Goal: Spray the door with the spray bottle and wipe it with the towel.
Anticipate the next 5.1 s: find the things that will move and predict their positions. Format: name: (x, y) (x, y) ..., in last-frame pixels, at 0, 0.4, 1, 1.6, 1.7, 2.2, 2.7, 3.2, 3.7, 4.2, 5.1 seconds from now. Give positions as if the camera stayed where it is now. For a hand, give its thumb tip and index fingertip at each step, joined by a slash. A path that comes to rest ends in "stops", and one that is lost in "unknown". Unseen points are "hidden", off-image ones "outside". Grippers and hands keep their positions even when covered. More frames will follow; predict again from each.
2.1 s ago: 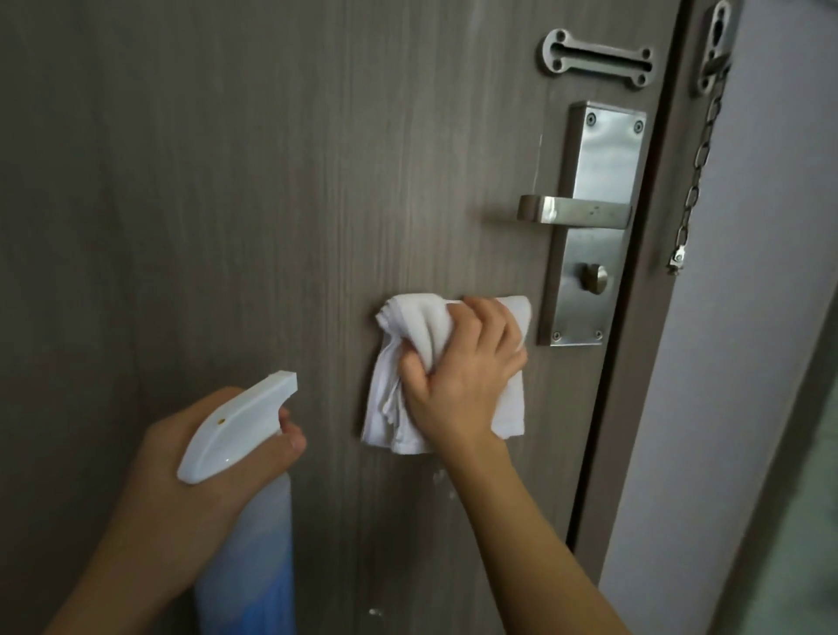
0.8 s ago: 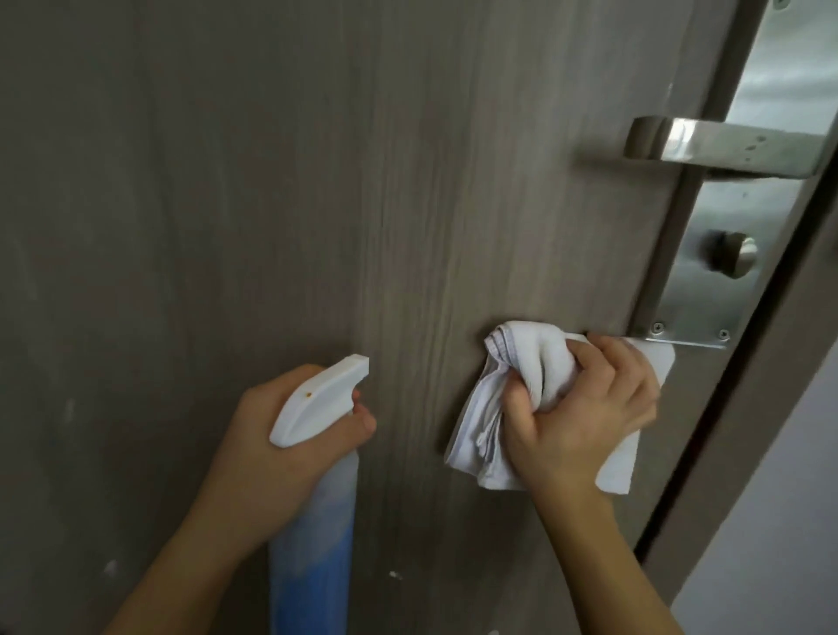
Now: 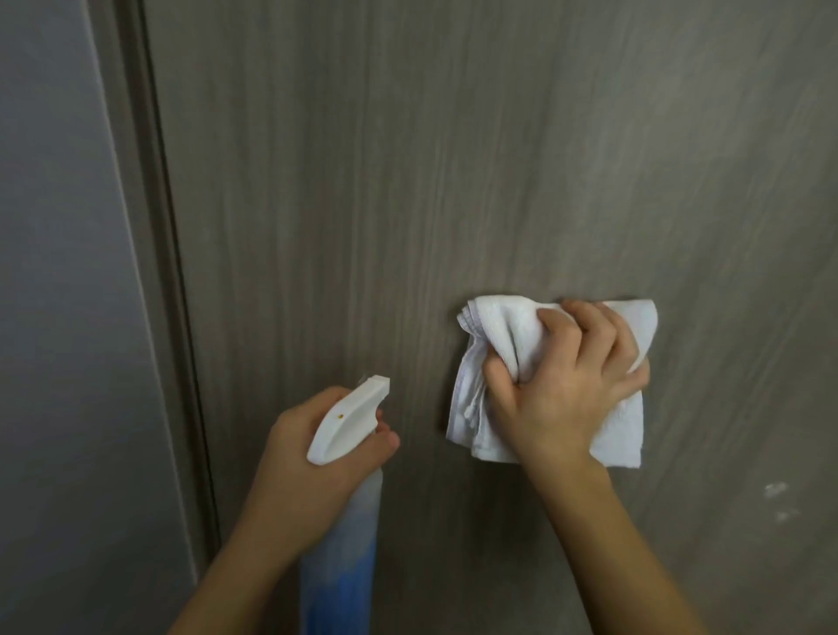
spray bottle with blue liquid: (343, 508) (263, 501) (292, 501) (244, 495) (219, 495) (199, 487) (187, 479) (178, 475) (110, 475) (163, 484) (192, 484)
white folded towel: (553, 380) (482, 369) (483, 371) (425, 381) (387, 390) (445, 383) (343, 392) (389, 387) (250, 369) (383, 408) (427, 414)
left hand: (396, 436)/(386, 428) (314, 446)/(311, 441) (334, 439)/(328, 438) (287, 440)/(288, 424) (267, 441)/(270, 420) (243, 430)/(248, 410) (229, 422)/(236, 405) (219, 418)/(228, 401) (186, 424)/(162, 397) (221, 423)/(206, 403) (229, 429)/(227, 399)
right hand: (501, 338)/(547, 313) (440, 331)/(482, 305) (434, 336)/(481, 307) (380, 346)/(423, 321) (337, 357)/(379, 333) (405, 348)/(451, 325) (291, 376)/(315, 344) (345, 356)/(385, 331) (207, 354)/(212, 323) (340, 382)/(375, 355) (387, 384)/(423, 356)

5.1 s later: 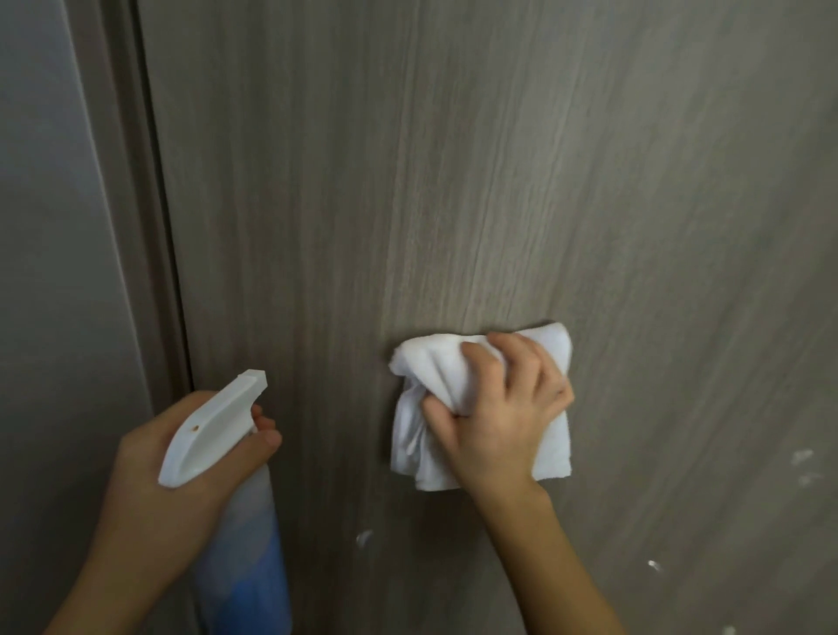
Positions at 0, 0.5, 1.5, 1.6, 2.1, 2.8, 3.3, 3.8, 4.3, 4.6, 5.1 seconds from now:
spray bottle with blue liquid: (236, 513) (315, 502) (456, 525) (462, 525) (491, 541) (603, 537) (788, 547) outside outside outside (828, 572)
white folded towel: (482, 407) (464, 401) (577, 412) (580, 414) (678, 425) (751, 391) outside outside outside outside outside
left hand: (269, 443)/(267, 408) (374, 440)/(352, 405) (505, 466)/(476, 414) (502, 463)/(480, 417) (535, 484)/(512, 444) (651, 494)/(631, 448) outside/(786, 463) outside outside outside outside/(801, 496)
right hand: (432, 377)/(471, 344) (400, 376)/(436, 343) (512, 380)/(559, 347) (517, 386)/(560, 350) (637, 377)/(688, 356) (696, 352)/(743, 319) (818, 319)/outside outside outside outside outside

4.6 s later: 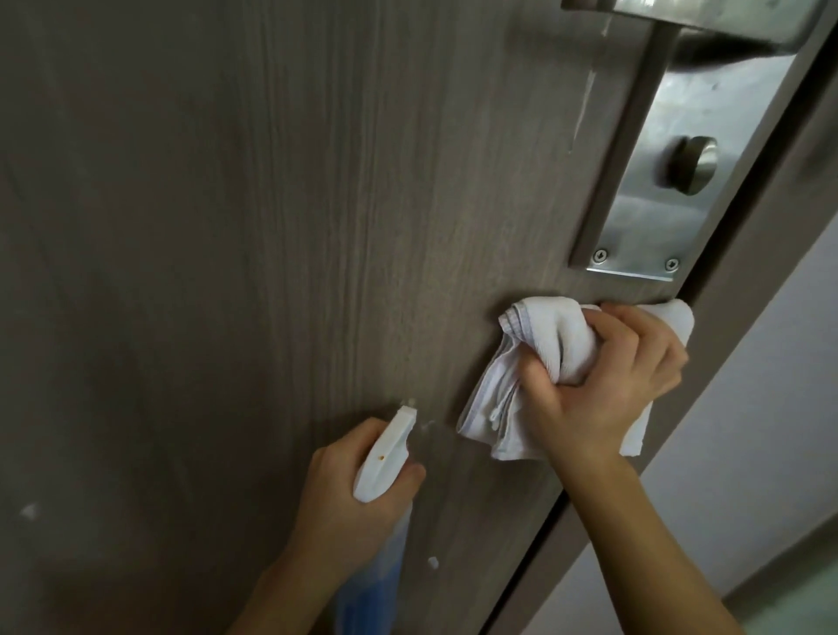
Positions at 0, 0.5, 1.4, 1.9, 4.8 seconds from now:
spray bottle with blue liquid: (377, 530) (284, 524) (219, 507) (273, 514) (225, 609)
white folded towel: (575, 377) (473, 405) (386, 424) (523, 441) (450, 488)
left hand: (426, 466)/(409, 449) (334, 469)/(332, 447) (270, 451)/(277, 419) (317, 456)/(322, 430) (278, 557)/(281, 510)
right hand: (535, 336)/(586, 311) (438, 359)/(487, 344) (336, 386)/(390, 362) (502, 406)/(550, 388) (418, 449)/(464, 436)

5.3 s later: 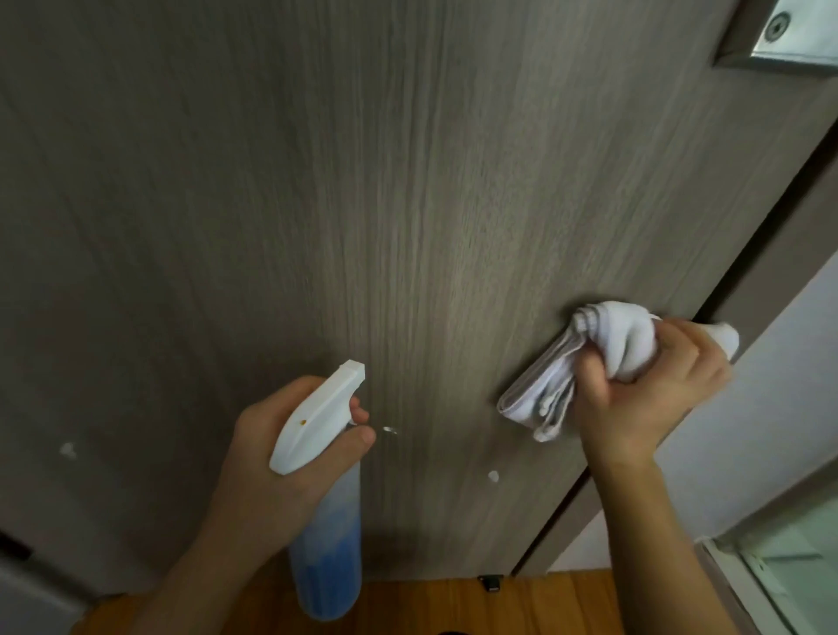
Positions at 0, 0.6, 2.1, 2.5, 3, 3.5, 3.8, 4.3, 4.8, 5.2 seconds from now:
spray bottle with blue liquid: (325, 491) (281, 496) (148, 470) (93, 472) outside outside outside outside outside outside
white folded towel: (613, 365) (458, 375) (350, 358) (351, 346) (232, 375) (202, 361) (53, 367) (28, 361) outside outside
left hand: (365, 436)/(361, 404) (329, 432)/(330, 402) (203, 389)/(202, 358) (141, 388)/(151, 372) outside outside outside outside outside outside
right hand: (596, 339)/(646, 326) (405, 345)/(456, 319) (292, 320)/(338, 302) (304, 315)/(341, 292) (200, 333)/(239, 307) (170, 311)/(226, 291) outside/(50, 299) outside/(20, 288) outside outside

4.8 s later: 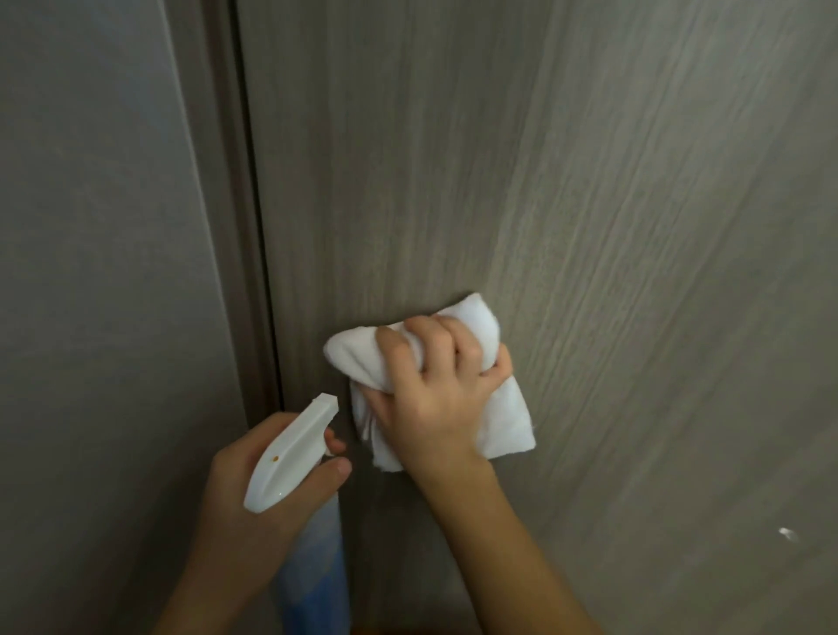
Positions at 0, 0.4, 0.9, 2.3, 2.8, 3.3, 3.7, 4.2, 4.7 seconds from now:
spray bottle with blue liquid: (308, 526) (268, 543) (230, 562) (377, 575) (412, 570) (412, 582) (397, 583) (338, 571) (330, 566)
white folded towel: (435, 384) (471, 393) (408, 385) (554, 422) (582, 443) (579, 447) (563, 461) (483, 513) (485, 485)
left hand: (347, 467)/(341, 442) (306, 484)/(305, 452) (273, 509)/(276, 476) (424, 533)/(412, 515) (452, 534)/(437, 519) (453, 545)/(433, 537) (442, 549)/(424, 526) (376, 543)/(366, 509) (366, 533)/(354, 507)
right hand: (378, 352)/(398, 326) (427, 332)/(459, 325) (354, 342)/(387, 326) (507, 367)/(562, 380) (527, 396)/(582, 401) (522, 403)/(568, 404) (500, 412)/(535, 402) (414, 492)/(447, 488) (418, 452)/(461, 451)

